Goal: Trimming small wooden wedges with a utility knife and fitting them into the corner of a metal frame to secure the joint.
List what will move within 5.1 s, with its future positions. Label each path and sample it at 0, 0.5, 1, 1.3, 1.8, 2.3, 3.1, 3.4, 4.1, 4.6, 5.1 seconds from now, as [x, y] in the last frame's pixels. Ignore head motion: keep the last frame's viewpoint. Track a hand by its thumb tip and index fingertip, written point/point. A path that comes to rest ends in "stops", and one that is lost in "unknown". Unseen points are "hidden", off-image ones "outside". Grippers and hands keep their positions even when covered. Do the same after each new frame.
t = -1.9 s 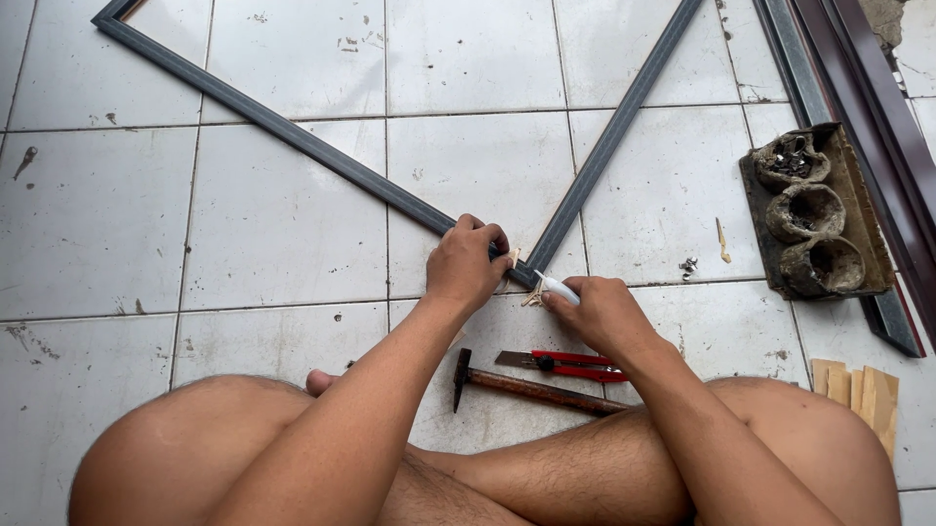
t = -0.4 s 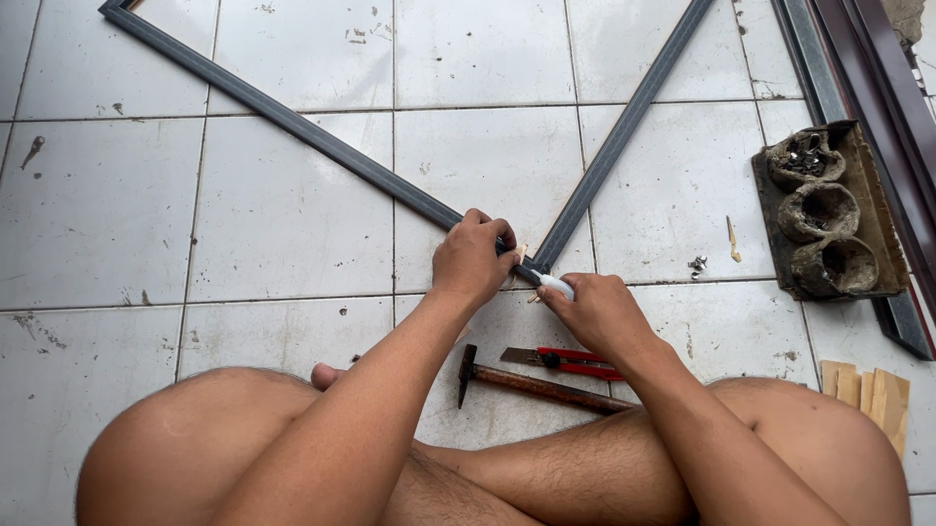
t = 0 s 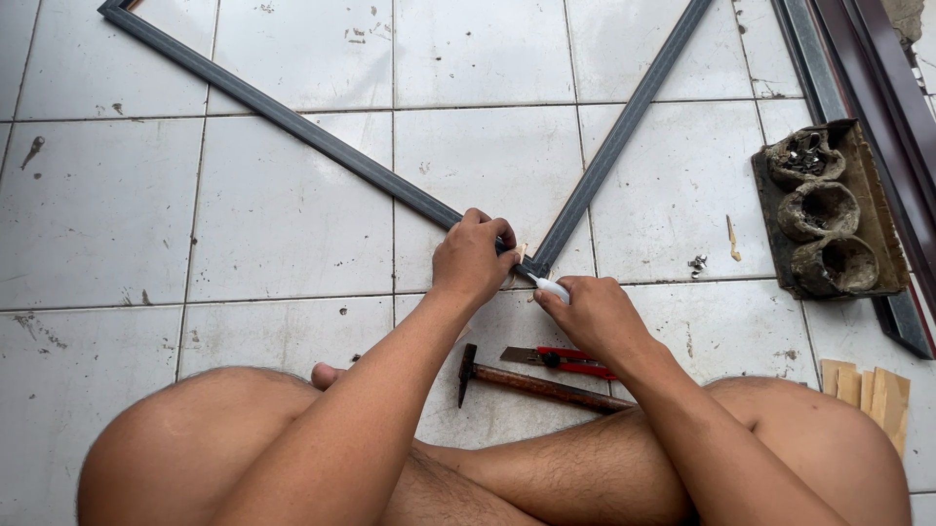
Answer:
small white glue bottle: [553, 289] [564, 282] [623, 226] [634, 218] stops
triangular wooden wedge: [522, 251] [521, 250] [538, 259] [537, 260] [534, 267] stops
left hand: [509, 257]/[506, 249] [509, 257]/[507, 249] [523, 257]/[522, 257] [522, 258]/[522, 261] [519, 262]/[516, 257] [519, 263]/[518, 261] [522, 264]/[515, 254] [521, 258]/[515, 252] [520, 265]/[518, 260] stops
right hand: [540, 297]/[555, 302] [552, 288]/[558, 297] [614, 242]/[646, 217] [545, 276]/[555, 258] [538, 272]/[540, 259] [546, 266]/[541, 255] [550, 261]/[553, 246] [551, 261]/[562, 250] [552, 270]/[561, 256] [547, 269]/[556, 259] [549, 262]/[561, 258]

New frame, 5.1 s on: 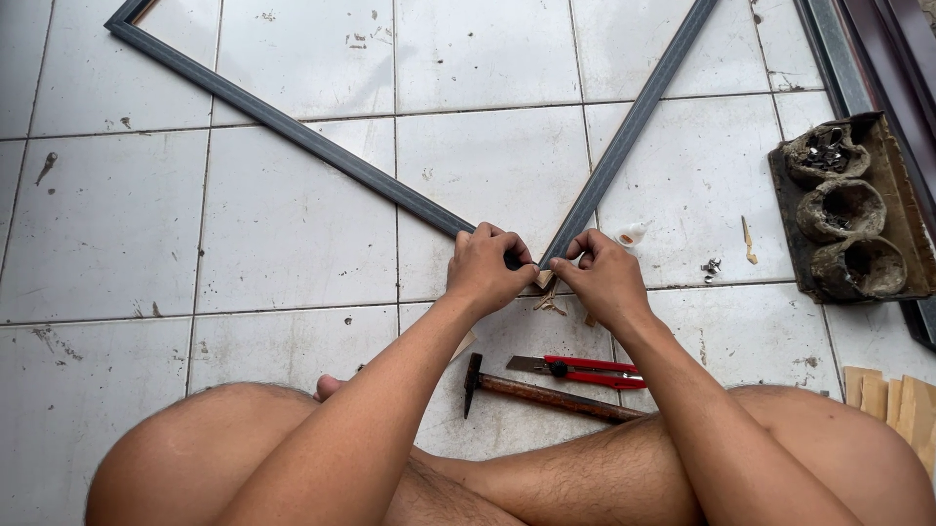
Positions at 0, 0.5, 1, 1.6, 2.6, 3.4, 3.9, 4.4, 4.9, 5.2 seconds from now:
dark grey rectangular frame: [326, 150] [326, 150] [329, 154] [318, 140] [358, 243] [619, 171] [613, 105] [589, 84] [589, 85] [577, 89]
triangular wooden wedge: [544, 278] [542, 279] [540, 280] [558, 243] [680, 208] [883, 5] hidden hidden hidden hidden
left hand: [529, 272]/[523, 269] [530, 274]/[521, 270] [520, 284]/[519, 250] [522, 242]/[504, 208] [523, 255]/[501, 223] [524, 230]/[488, 247] [535, 205]/[533, 205] [483, 298]/[495, 253] [480, 269]/[495, 252] [490, 273]/[498, 249]
right hand: [554, 270]/[566, 265] [549, 271]/[567, 269] [565, 243]/[576, 278] [577, 224]/[554, 256] [579, 221]/[563, 233] [596, 203]/[579, 204] [468, 308]/[457, 296] [567, 222]/[566, 209] [560, 273]/[552, 261] [600, 307]/[594, 293]

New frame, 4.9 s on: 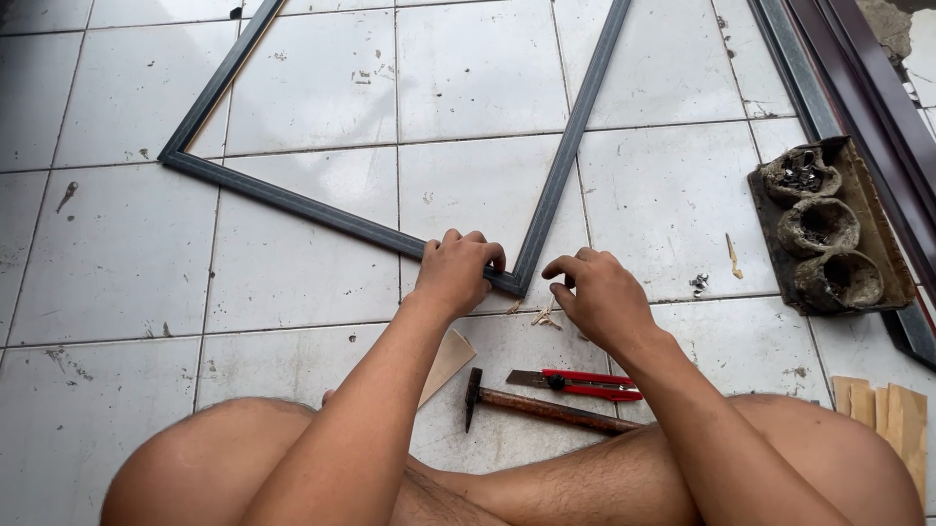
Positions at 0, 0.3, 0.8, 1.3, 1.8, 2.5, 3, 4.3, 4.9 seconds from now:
dark grey rectangular frame: [582, 111] [569, 121] [602, 186] stops
red utility knife: [578, 383] [578, 383] [564, 400] [556, 394] [582, 346] [511, 336] [525, 364] [531, 321] [555, 332]
flat pale wooden strip: [446, 362] [446, 362] [464, 392] [494, 400] [505, 367] [503, 342] [500, 350] [504, 334] [384, 354]
left hand: [482, 285]/[496, 269] [492, 289]/[499, 266] [440, 376]/[436, 359] [481, 378]/[469, 336] [492, 359]/[487, 336] [486, 350]/[480, 336] [485, 354]/[478, 337] [493, 338]/[489, 330] [493, 341]/[495, 333]
right hand: [560, 287]/[551, 276] [599, 321]/[593, 308] [592, 402]/[581, 371] [577, 415]/[582, 403] [568, 351]/[573, 366] [510, 350]/[526, 354] [523, 380]/[542, 387] [513, 345]/[532, 340] [529, 346]/[531, 333]

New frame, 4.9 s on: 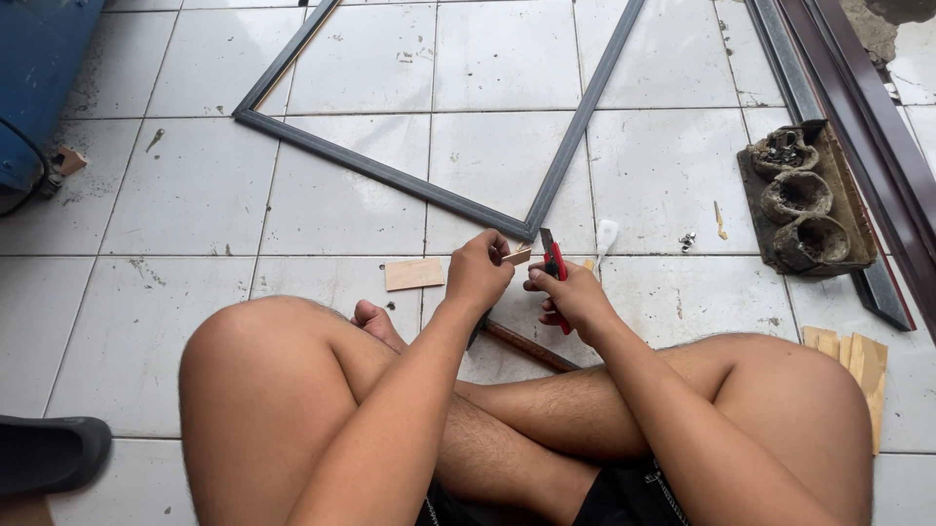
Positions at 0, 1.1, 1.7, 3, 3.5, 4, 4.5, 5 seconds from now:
red utility knife: [556, 267] [524, 289] [549, 263] [559, 260] [564, 253] [551, 259] [578, 252] [552, 272]
small thin wood piece: [516, 257] [495, 264] [513, 268] [517, 260] [524, 274] [524, 283] [515, 272] [513, 274]
left hand: [503, 268]/[506, 261] [488, 266]/[488, 261] [495, 272]/[507, 266] [515, 268]/[515, 246] [508, 287]/[519, 248] [522, 293]/[521, 266] [512, 283]/[513, 258] [508, 289]/[501, 262]
right hand: [533, 274]/[536, 271] [518, 298]/[537, 313] [519, 279]/[529, 273] [532, 270]/[536, 270] [530, 265]/[543, 264] [531, 278]/[535, 276] [559, 274]/[561, 271] [547, 273]/[546, 296]

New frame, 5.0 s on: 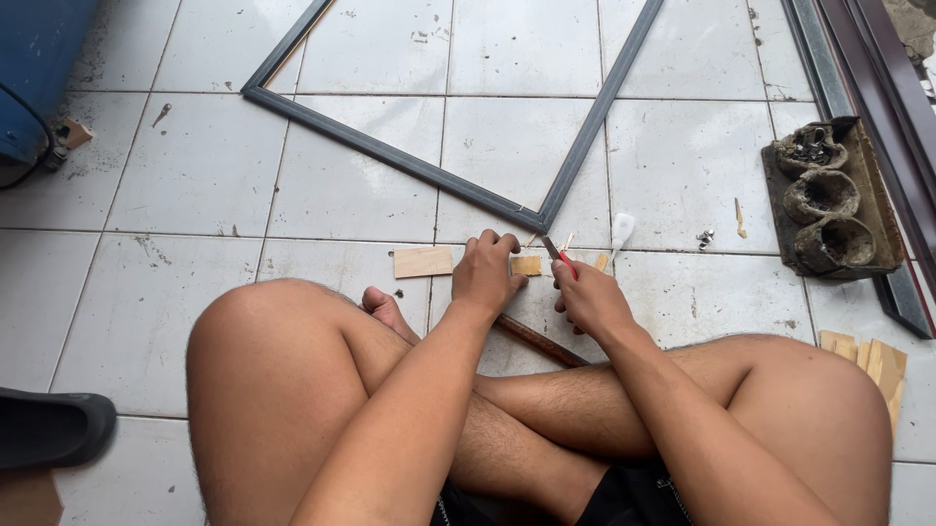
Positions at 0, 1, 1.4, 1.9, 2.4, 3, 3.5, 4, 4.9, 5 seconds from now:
red utility knife: [566, 264] [552, 292] [565, 256] [558, 249] [631, 234] [556, 266] [548, 266] [545, 269] [563, 262] [558, 260]
small thin wood piece: [525, 266] [522, 252] [538, 270] [536, 264] stops
left hand: [519, 281]/[513, 253] [516, 263]/[512, 257] [530, 280]/[530, 275] [535, 272]/[532, 273] [523, 263]/[522, 254] [523, 262]/[524, 266] [527, 264]/[523, 268] [527, 264]/[520, 267] [517, 257]/[526, 249] [517, 263]/[522, 259]
right hand: [561, 266]/[558, 289] [547, 302]/[562, 315] [553, 270]/[553, 251] [546, 260]/[553, 265] [612, 211]/[597, 242] [552, 274]/[564, 285] [546, 272]/[557, 282] [543, 280]/[558, 290] [557, 266]/[561, 283] [552, 264]/[559, 278]

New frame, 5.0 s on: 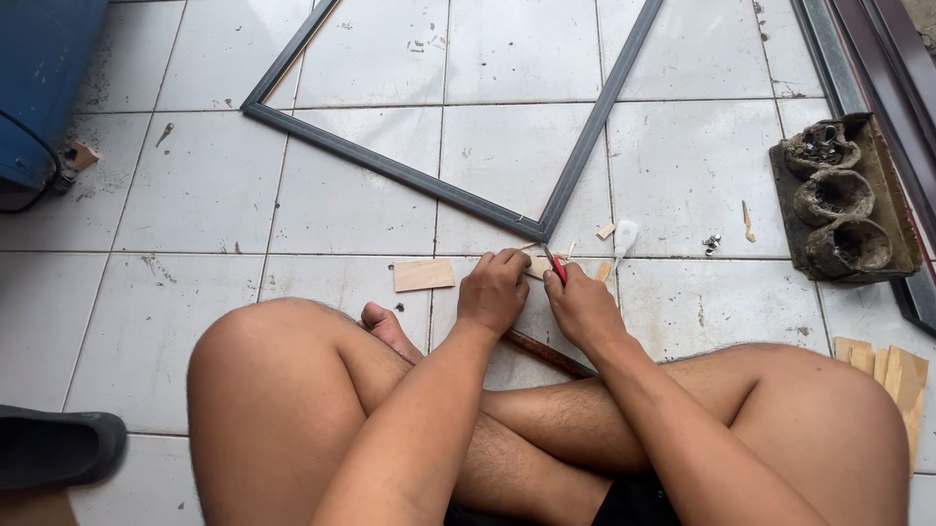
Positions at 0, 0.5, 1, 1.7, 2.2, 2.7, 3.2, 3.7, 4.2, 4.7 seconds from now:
red utility knife: [559, 269] [552, 270] [550, 272] [563, 306] [582, 252] [576, 247] [586, 256] [556, 279] [550, 290] [549, 289]
left hand: [517, 273]/[523, 269] [524, 265]/[524, 271] [524, 270]/[524, 277] [522, 269]/[524, 274] [537, 258]/[544, 258] [541, 269]/[543, 268] [537, 262]/[535, 260] [520, 266]/[522, 273] [507, 262]/[524, 278] [512, 261]/[522, 278]
right hand: [552, 274]/[561, 287] [547, 279]/[560, 285] [550, 282]/[561, 290] [561, 316]/[576, 328] [566, 270]/[565, 258] [557, 267]/[559, 261] [554, 272]/[563, 269] [550, 282]/[557, 292] [545, 290]/[555, 304] [543, 288]/[555, 306]

